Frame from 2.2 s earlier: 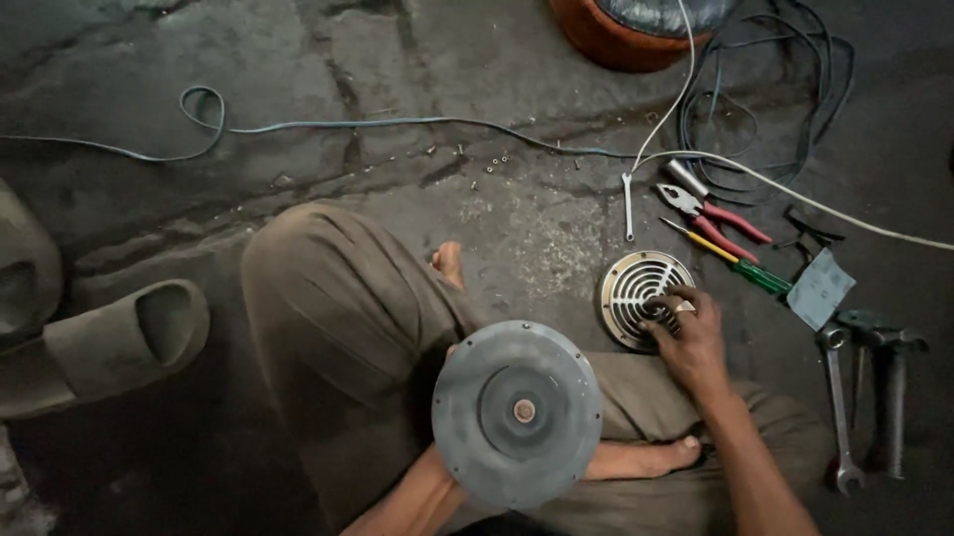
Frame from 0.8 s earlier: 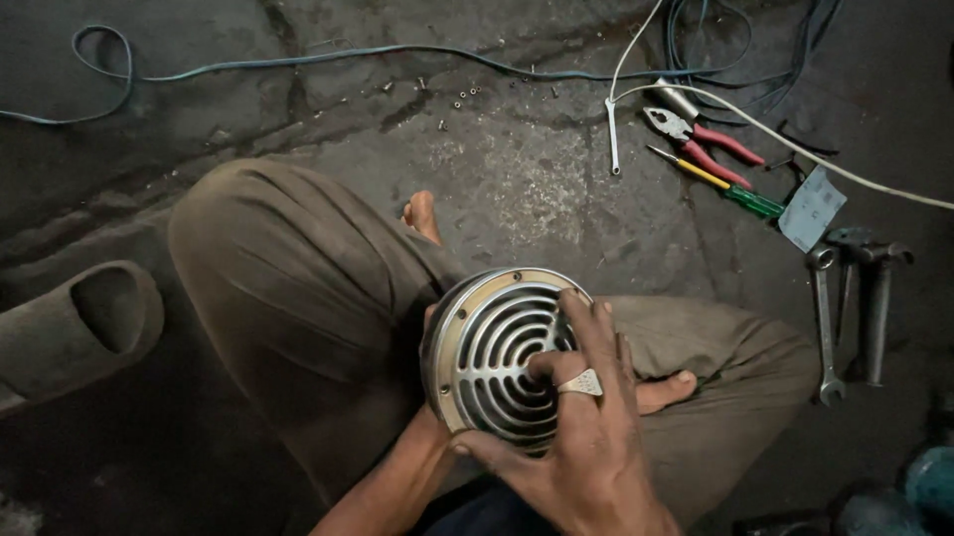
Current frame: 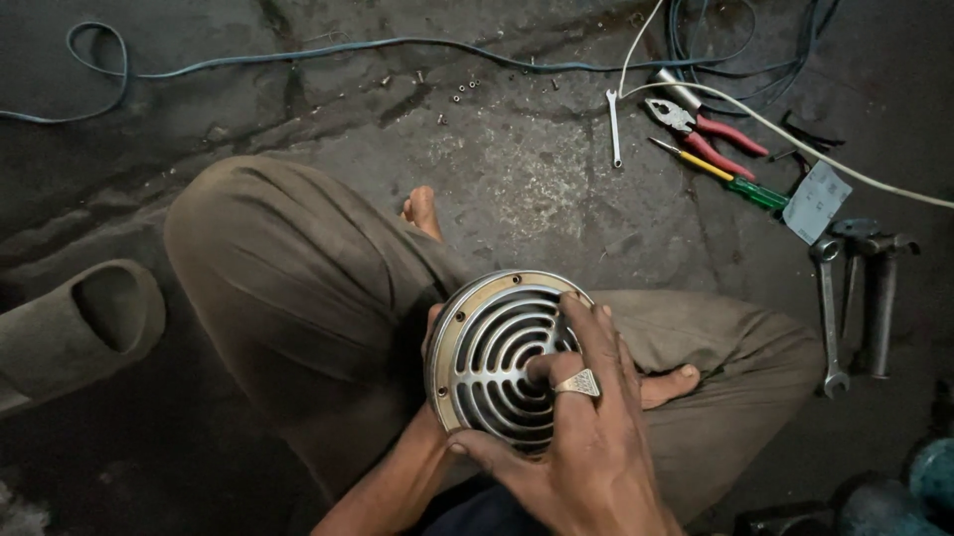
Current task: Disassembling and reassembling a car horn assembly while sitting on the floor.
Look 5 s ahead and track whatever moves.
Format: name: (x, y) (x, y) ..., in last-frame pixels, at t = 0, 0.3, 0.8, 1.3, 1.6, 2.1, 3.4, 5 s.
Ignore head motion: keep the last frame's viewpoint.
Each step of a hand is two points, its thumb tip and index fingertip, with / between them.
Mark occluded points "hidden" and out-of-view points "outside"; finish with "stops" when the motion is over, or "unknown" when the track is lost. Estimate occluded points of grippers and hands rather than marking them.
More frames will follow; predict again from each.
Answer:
round grey car horn body: (510, 363) (513, 368) (516, 366) (512, 372) (518, 369) (522, 369) (494, 349) (485, 366)
round chrome horn grille: (520, 366) (523, 371) (526, 368) (516, 377) (523, 377) (525, 377) (496, 346) (489, 362)
left hand: (423, 332)/(488, 342) (422, 333)/(484, 341) (416, 336)/(474, 338) (419, 340)/(473, 337) (426, 345)/(476, 338) (424, 339)/(467, 327) (397, 363)/(424, 333) (512, 381)/(506, 301)
right hand: (455, 449)/(533, 372) (462, 453)/(538, 378) (459, 452)/(543, 377) (455, 456)/(538, 379) (458, 461)/(542, 386) (460, 457)/(544, 386) (518, 473)/(547, 389) outside/(498, 367)

